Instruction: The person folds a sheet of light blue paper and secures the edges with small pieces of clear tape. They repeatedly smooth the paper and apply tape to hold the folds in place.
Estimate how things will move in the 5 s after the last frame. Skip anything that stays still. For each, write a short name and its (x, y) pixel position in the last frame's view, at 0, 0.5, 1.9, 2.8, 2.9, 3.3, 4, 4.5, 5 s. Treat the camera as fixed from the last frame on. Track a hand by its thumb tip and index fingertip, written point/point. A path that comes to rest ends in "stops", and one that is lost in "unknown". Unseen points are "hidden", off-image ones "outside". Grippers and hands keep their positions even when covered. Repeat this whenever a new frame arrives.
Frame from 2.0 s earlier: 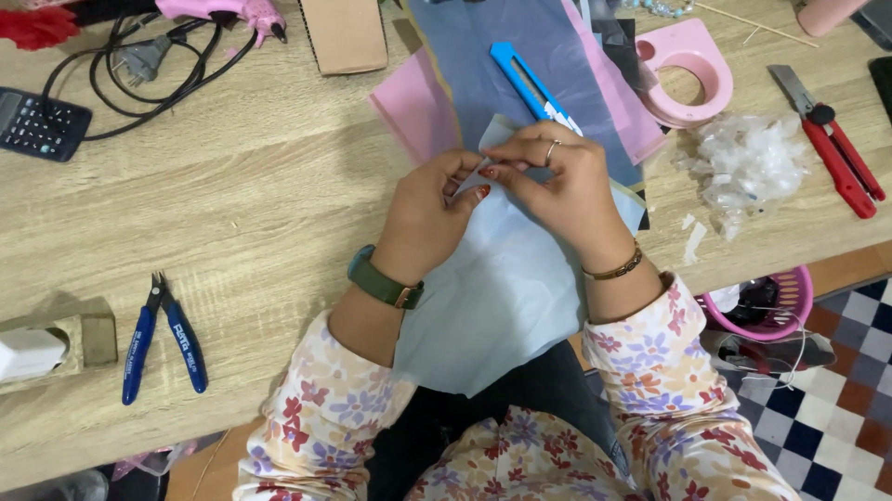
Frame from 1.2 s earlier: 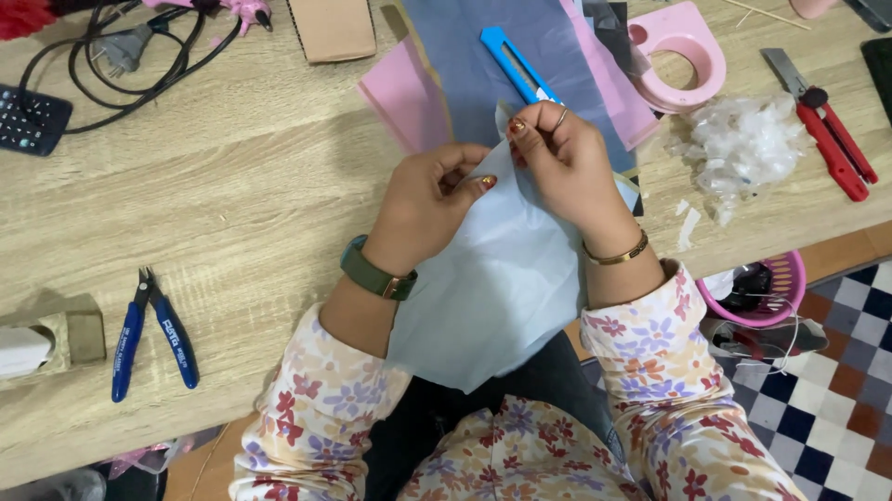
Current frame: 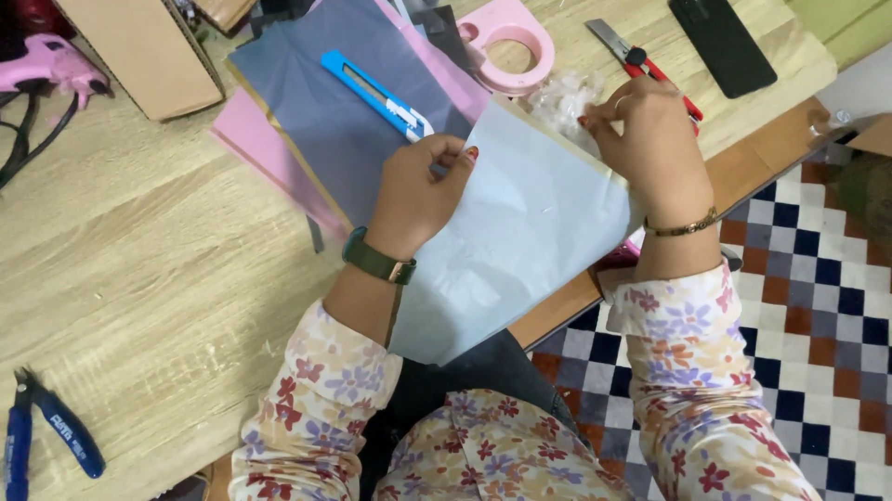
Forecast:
light blue paper sheet: (510, 230) (440, 264) (449, 299) (527, 243) (526, 235) (512, 225) (444, 267) (358, 268) (355, 338)
left hand: (470, 153)/(475, 160) (413, 176)/(421, 178) (447, 203)/(448, 188) (521, 176)/(530, 173) (511, 166)/(517, 161) (495, 155)/(498, 154) (396, 208)/(400, 198) (253, 274)/(259, 264) (274, 306)/(284, 282)
right hand: (589, 120)/(590, 113) (458, 223)/(448, 217) (472, 172)/(471, 180) (675, 81)/(676, 84) (659, 70)/(649, 72) (604, 127)/(595, 122) (539, 158)/(530, 191) (394, 261)/(398, 241) (325, 292)/(326, 267)

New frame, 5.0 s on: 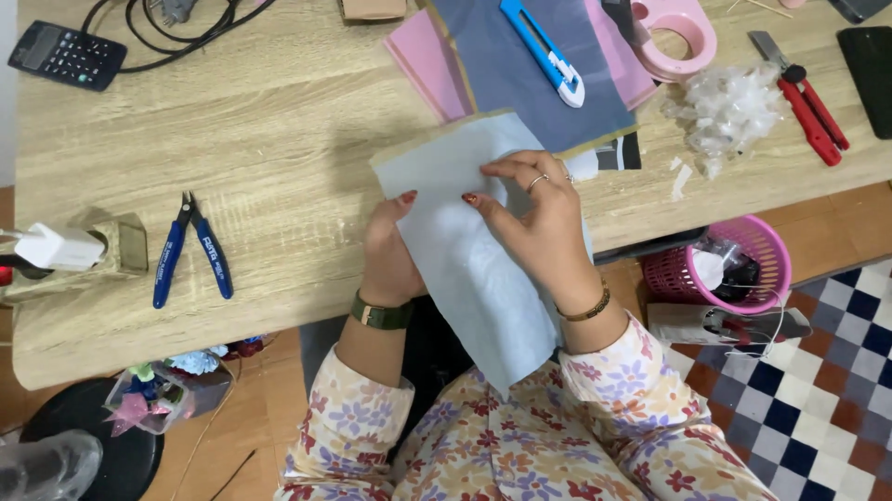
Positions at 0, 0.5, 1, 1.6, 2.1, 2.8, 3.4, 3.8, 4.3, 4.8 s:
light blue paper sheet: (477, 248) (487, 259) (500, 232) (620, 221) (560, 222) (538, 161) (524, 175) (527, 185) (530, 191) (540, 180)
left hand: (411, 200)/(423, 184) (463, 207)/(445, 181) (454, 195)/(444, 180) (555, 170)/(561, 151) (513, 172)/(489, 155) (487, 159)/(471, 147) (456, 173)/(486, 182) (497, 220)/(485, 212) (511, 215)/(495, 201) (524, 223)/(517, 226)
right hand: (471, 193)/(482, 170) (491, 182)/(495, 180) (606, 134)/(605, 141) (735, 131)/(729, 138) (743, 113)/(733, 117) (539, 236)/(551, 201) (547, 220)/(542, 192) (549, 225)/(534, 201) (509, 250)/(508, 215) (540, 230)/(544, 206)

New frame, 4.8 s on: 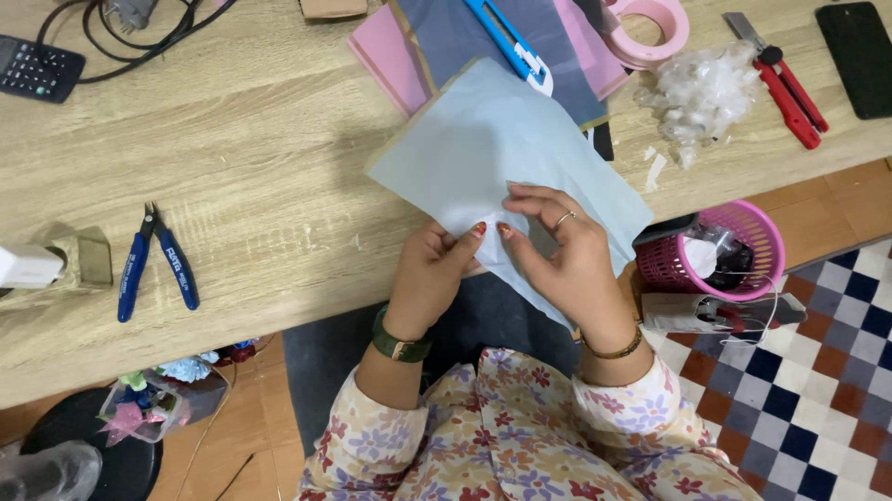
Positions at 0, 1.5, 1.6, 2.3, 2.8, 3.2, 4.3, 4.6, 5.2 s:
light blue paper sheet: (505, 178) (476, 181) (469, 175) (497, 156) (642, 109) (597, 145) (519, 146) (483, 188) (462, 250)
left hand: (491, 223)/(487, 225) (449, 195)/(447, 209) (448, 190)/(442, 207) (507, 207)/(491, 206) (596, 138)/(570, 104) (546, 134)/(531, 104) (464, 165)/(464, 155) (424, 178)/(414, 206) (449, 191)/(417, 162)
right hand: (506, 229)/(508, 205) (471, 237)/(471, 236) (464, 242)/(466, 239) (566, 195)/(574, 200) (765, 82)/(748, 79) (709, 65)/(722, 43) (620, 116)/(629, 57) (536, 143)/(569, 99) (468, 231)/(460, 157)

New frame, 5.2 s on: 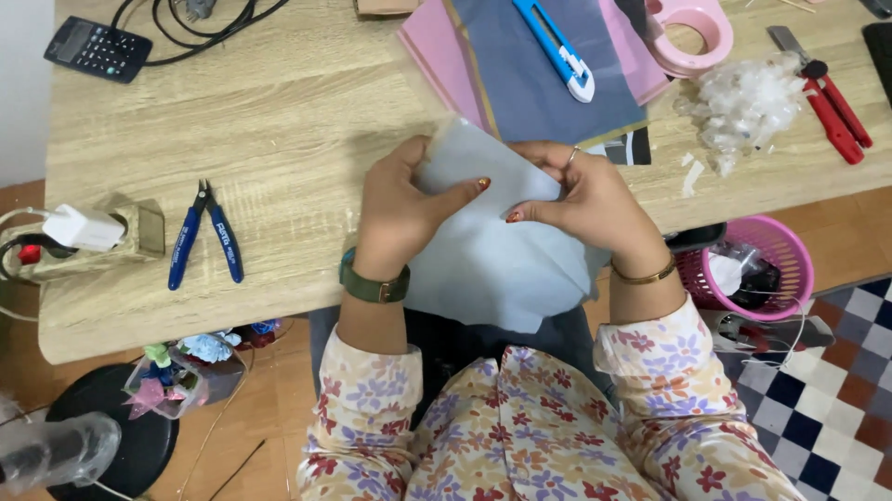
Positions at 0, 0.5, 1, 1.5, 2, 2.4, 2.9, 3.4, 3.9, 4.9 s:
light blue paper sheet: (499, 239) (528, 229) (577, 238) (615, 230) (596, 251) (590, 263) (613, 224) (659, 210) (634, 225) (576, 271)
left hand: (492, 180)/(461, 152) (491, 182)/(476, 177) (544, 194)/(543, 181) (538, 201)/(542, 194) (537, 208)/(532, 230) (543, 208)/(531, 236) (541, 164)/(546, 174) (596, 156)/(581, 180) (600, 174)/(590, 179) (566, 222)/(573, 201)
right hand: (505, 222)/(503, 149) (554, 186)/(560, 140) (550, 190)/(559, 172) (554, 194)/(558, 183) (568, 195)/(561, 196) (582, 189)/(570, 200) (736, 162)/(723, 165) (776, 121)/(764, 118) (738, 120)/(753, 100) (578, 197)/(578, 194)

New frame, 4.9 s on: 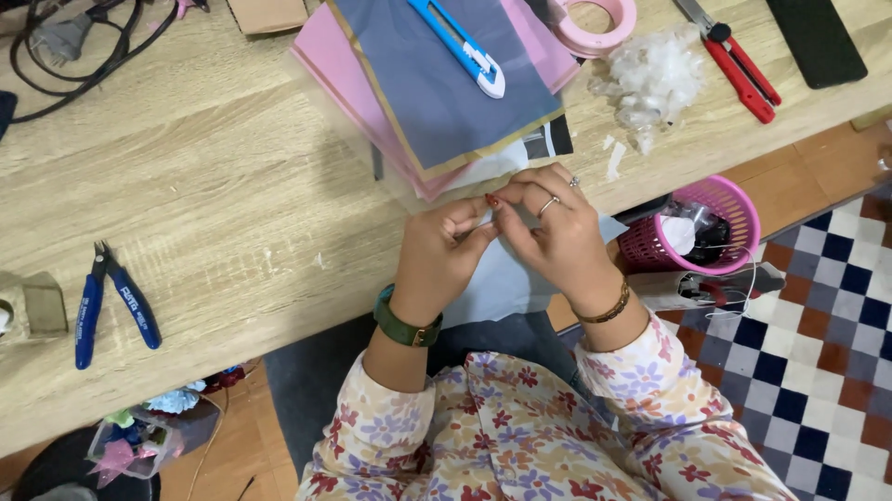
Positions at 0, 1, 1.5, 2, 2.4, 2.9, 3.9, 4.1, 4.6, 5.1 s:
light blue paper sheet: (507, 276) (527, 262) (532, 243) (534, 232) (502, 236) (485, 261) (508, 267) (506, 266) (495, 251) (511, 280)
left hand: (490, 226)/(495, 203) (502, 227)/(501, 207) (518, 205)/(500, 220) (489, 172)/(488, 165) (472, 194)/(474, 173) (479, 212)/(453, 238) (463, 222)/(452, 249) (463, 224)/(452, 248) (442, 215)/(449, 212) (485, 254)/(470, 175)
right hand: (497, 200)/(495, 197) (537, 171)/(537, 183) (735, 62)/(717, 48) (667, 86)/(685, 64) (540, 180)/(540, 115) (488, 217)/(489, 200) (495, 216)/(517, 193) (483, 211)/(487, 205) (530, 190)/(532, 151) (535, 194)/(506, 180)

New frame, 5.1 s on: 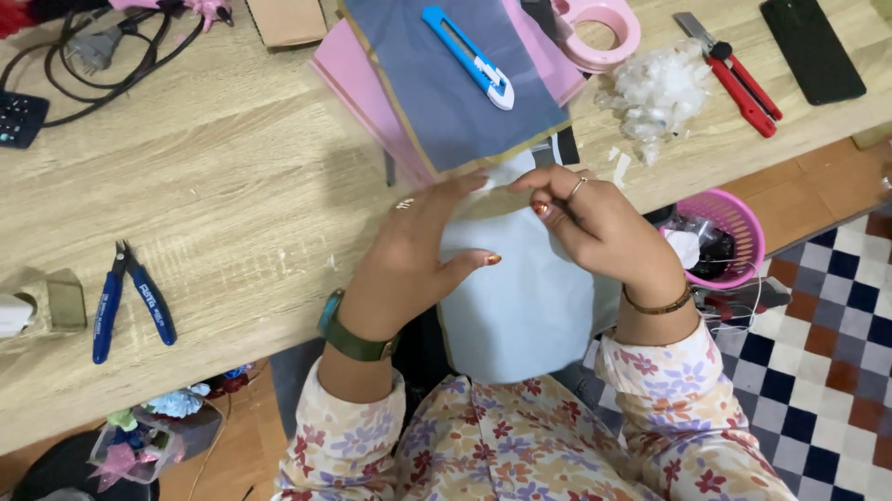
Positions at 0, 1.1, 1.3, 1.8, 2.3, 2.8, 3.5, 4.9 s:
light blue paper sheet: (521, 285) (561, 206) (556, 200) (563, 205) (566, 200) (589, 232) (607, 234) (452, 238)
left hand: (498, 259)/(485, 183) (479, 255)/(468, 241) (473, 258)/(468, 245) (486, 257)/(478, 244) (502, 254)/(492, 235) (529, 238)/(530, 229) (547, 183)/(548, 174) (367, 211)/(327, 171)
right hand: (546, 203)/(517, 189) (494, 248)/(510, 237) (471, 252)/(474, 235) (499, 218)/(497, 229) (500, 236)/(497, 230) (579, 198)/(573, 212) (734, 73)/(733, 73) (484, 150)/(490, 165)

